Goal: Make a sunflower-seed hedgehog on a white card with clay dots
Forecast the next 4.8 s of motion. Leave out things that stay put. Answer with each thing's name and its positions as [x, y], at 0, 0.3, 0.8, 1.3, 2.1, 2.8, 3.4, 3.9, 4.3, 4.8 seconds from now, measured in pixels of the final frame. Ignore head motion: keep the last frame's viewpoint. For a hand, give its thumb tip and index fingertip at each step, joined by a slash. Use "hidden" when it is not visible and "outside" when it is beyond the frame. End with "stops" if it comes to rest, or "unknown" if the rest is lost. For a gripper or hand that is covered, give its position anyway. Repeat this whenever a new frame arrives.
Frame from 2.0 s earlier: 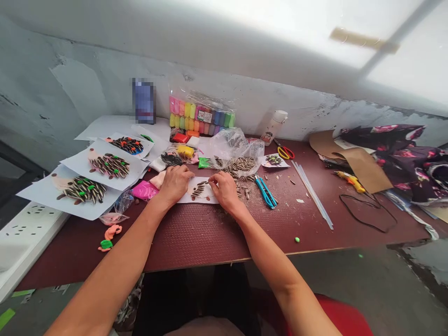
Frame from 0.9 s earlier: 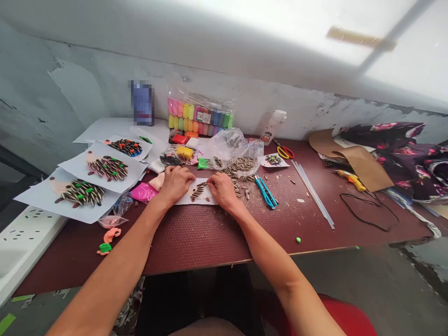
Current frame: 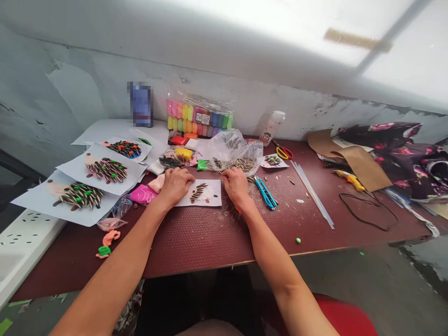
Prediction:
striped sunflower seed: hidden hidden [228, 171] [212, 179] [207, 185] [206, 186] stops
right hand: [223, 175]/[220, 177] [228, 176]/[225, 178] [229, 172]/[225, 172] [217, 180]/[212, 179] [210, 187]/[207, 188] [209, 187]/[206, 188] [209, 187]/[206, 189] [207, 187]/[205, 189] [207, 187]/[204, 189] [220, 179]/[215, 180]

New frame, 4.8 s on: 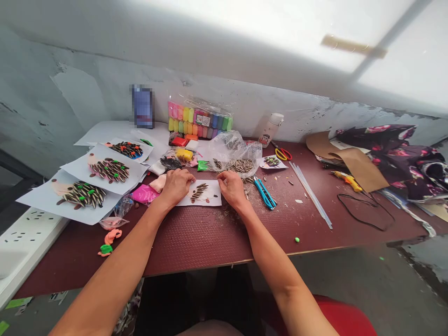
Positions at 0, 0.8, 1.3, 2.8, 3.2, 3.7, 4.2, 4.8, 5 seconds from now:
right hand: [220, 179]/[215, 180] [229, 177]/[224, 177] [226, 174]/[225, 176] [219, 184]/[215, 186] [215, 185]/[210, 185] stops

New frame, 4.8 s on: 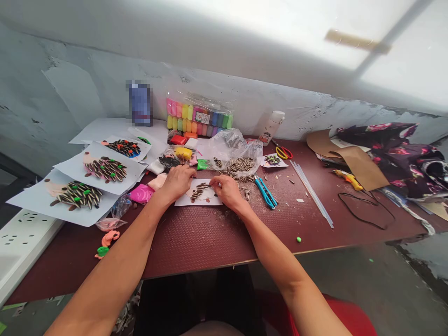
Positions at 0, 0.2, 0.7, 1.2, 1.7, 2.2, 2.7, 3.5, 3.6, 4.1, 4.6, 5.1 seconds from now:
left hand: [190, 177]/[195, 178] [190, 176]/[195, 178] [192, 175]/[199, 177] [189, 181]/[202, 182] stops
right hand: [213, 184]/[208, 185] [213, 184]/[208, 185] [213, 181]/[207, 181] [209, 182]/[202, 180] [206, 178]/[204, 180] [205, 180]/[204, 183] [203, 181]/[204, 183] [203, 181]/[205, 185] [203, 181]/[205, 184] [209, 180]/[207, 183] [210, 185]/[206, 187] [210, 185]/[206, 187]

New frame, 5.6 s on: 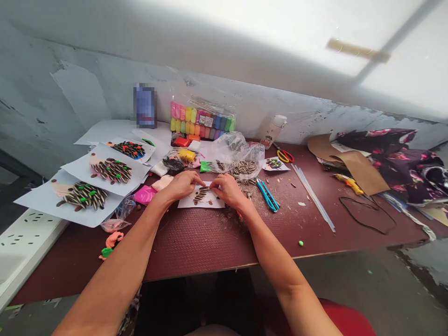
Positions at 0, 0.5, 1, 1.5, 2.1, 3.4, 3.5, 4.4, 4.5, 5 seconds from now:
left hand: [190, 185]/[206, 185] [192, 180]/[202, 178] [194, 178]/[199, 178] stops
right hand: [213, 188]/[209, 190] [234, 178]/[230, 179] [222, 175]/[222, 175] [225, 177]/[225, 177] [228, 178]/[224, 179] [219, 188]/[213, 187] [219, 188]/[213, 187] [216, 188]/[211, 189] [216, 188]/[211, 190] [224, 181]/[219, 181]

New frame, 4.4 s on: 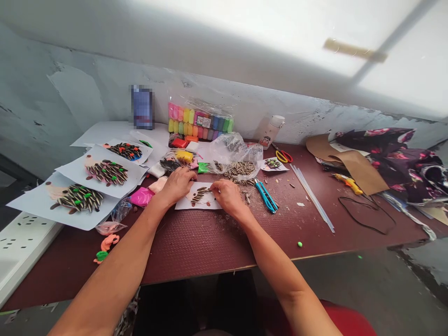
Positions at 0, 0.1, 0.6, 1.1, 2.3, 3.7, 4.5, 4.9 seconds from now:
right hand: [214, 189]/[209, 190] [213, 189]/[209, 191] [222, 182]/[217, 182] [228, 177]/[226, 176] [217, 185]/[212, 185] [215, 189]/[211, 190] [215, 188]/[211, 189] [213, 192]/[209, 193]

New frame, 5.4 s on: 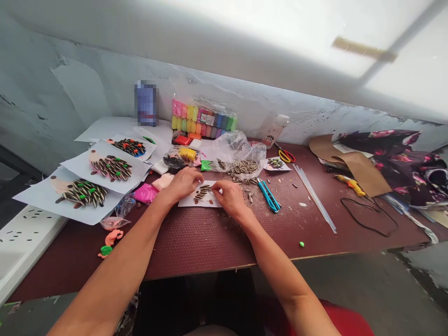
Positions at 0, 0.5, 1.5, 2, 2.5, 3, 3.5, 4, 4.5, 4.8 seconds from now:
striped sunflower seed: hidden hidden hidden hidden hidden [229, 179] [227, 182] [220, 189] stops
right hand: [214, 190]/[211, 191] [213, 189]/[210, 191] [226, 182]/[223, 184] [237, 178]/[234, 180] [235, 180]/[231, 178] [232, 179]/[230, 181] [229, 177]/[227, 180] [224, 188]/[221, 189] [227, 189]/[220, 187] [223, 190]/[221, 191]

